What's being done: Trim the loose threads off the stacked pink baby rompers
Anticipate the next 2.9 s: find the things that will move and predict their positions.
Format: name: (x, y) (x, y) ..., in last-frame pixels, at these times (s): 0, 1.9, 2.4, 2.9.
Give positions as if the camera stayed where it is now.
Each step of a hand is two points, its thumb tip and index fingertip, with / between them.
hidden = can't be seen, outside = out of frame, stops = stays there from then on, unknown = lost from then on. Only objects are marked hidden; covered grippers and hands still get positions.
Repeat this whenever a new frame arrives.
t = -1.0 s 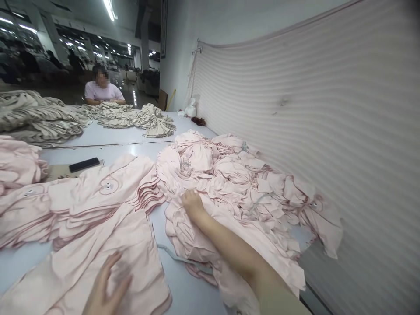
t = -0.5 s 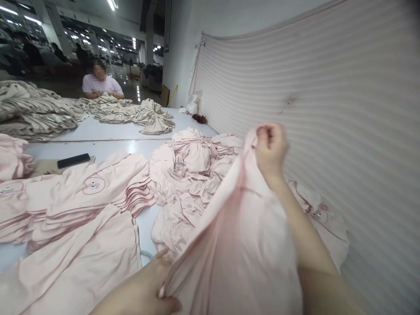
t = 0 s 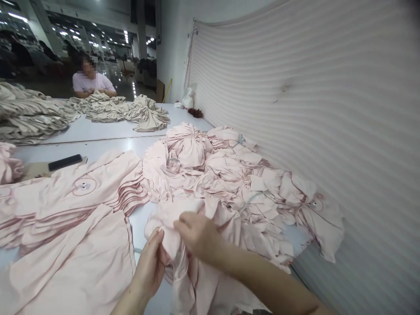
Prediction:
pink baby romper: (203, 267) (66, 263) stops
pink baby romper: hidden (185, 275) (190, 267) (184, 238)
right hand: (180, 222)/(179, 226) (141, 250)/(144, 245) (149, 234)/(144, 228) (227, 128)/(221, 125)

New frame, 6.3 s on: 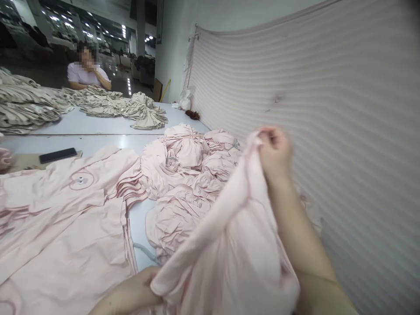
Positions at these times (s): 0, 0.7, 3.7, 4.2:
pink baby romper: (233, 245) (219, 261) (69, 288) (69, 288)
left hand: (167, 297)/(173, 286) (170, 247)/(167, 256) (162, 283)/(168, 286) (166, 245)/(165, 241)
right hand: (258, 136)/(249, 136) (183, 264)/(171, 253) unknown

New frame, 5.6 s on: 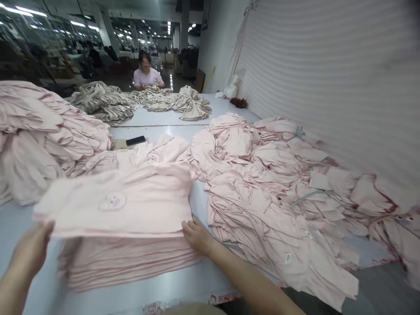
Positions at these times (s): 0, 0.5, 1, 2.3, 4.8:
pink baby romper: (121, 203) (147, 204) (147, 204) (147, 204) hidden
pink baby romper: (269, 236) (265, 227) (256, 229) (316, 225) (156, 208)
right hand: (185, 232)/(183, 234) (205, 193)/(206, 188) (298, 213)/(275, 207) (289, 215)/(291, 203) (254, 164)/(249, 166)

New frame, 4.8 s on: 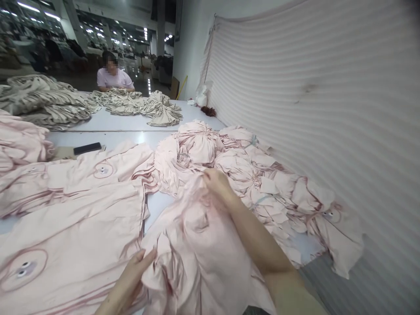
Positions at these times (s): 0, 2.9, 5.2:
pink baby romper: (200, 254) (93, 221) hidden
left hand: (159, 247)/(159, 253) outside/(190, 310) unknown
right hand: (206, 175)/(202, 177) (373, 202)/(365, 183) (138, 265)/(136, 259)

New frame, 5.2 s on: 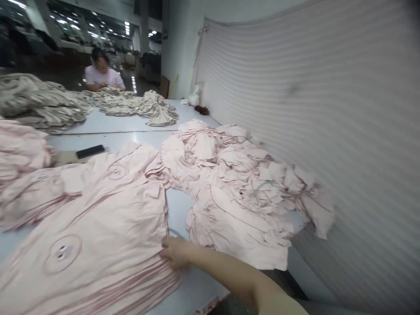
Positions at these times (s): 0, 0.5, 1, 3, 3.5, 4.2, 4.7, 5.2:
pink baby romper: (98, 241) (137, 210) (137, 210) (137, 210) hidden hidden hidden hidden
pink baby romper: (236, 227) (243, 224) (305, 245) (215, 177) (92, 241) (150, 217) stops
pink baby romper: hidden hidden hidden (238, 234) (238, 234) (239, 232) (244, 246) (215, 260)
right hand: (169, 254)/(166, 249) (201, 195)/(203, 195) (345, 149)/(336, 146) (211, 242)/(204, 239) (160, 253)/(161, 255) (206, 237)/(202, 236) (321, 149)/(310, 146) (220, 214)/(211, 210)

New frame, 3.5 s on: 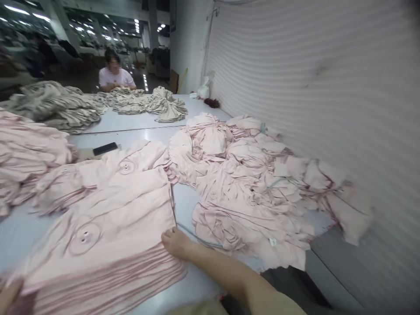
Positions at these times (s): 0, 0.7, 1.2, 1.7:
pink baby romper: (102, 229) (149, 210) stops
pink baby romper: (246, 232) (248, 231) (253, 246) (221, 256)
right hand: (165, 245)/(166, 247) (209, 234)/(205, 232) (349, 140)/(335, 137) (224, 211)/(215, 207)

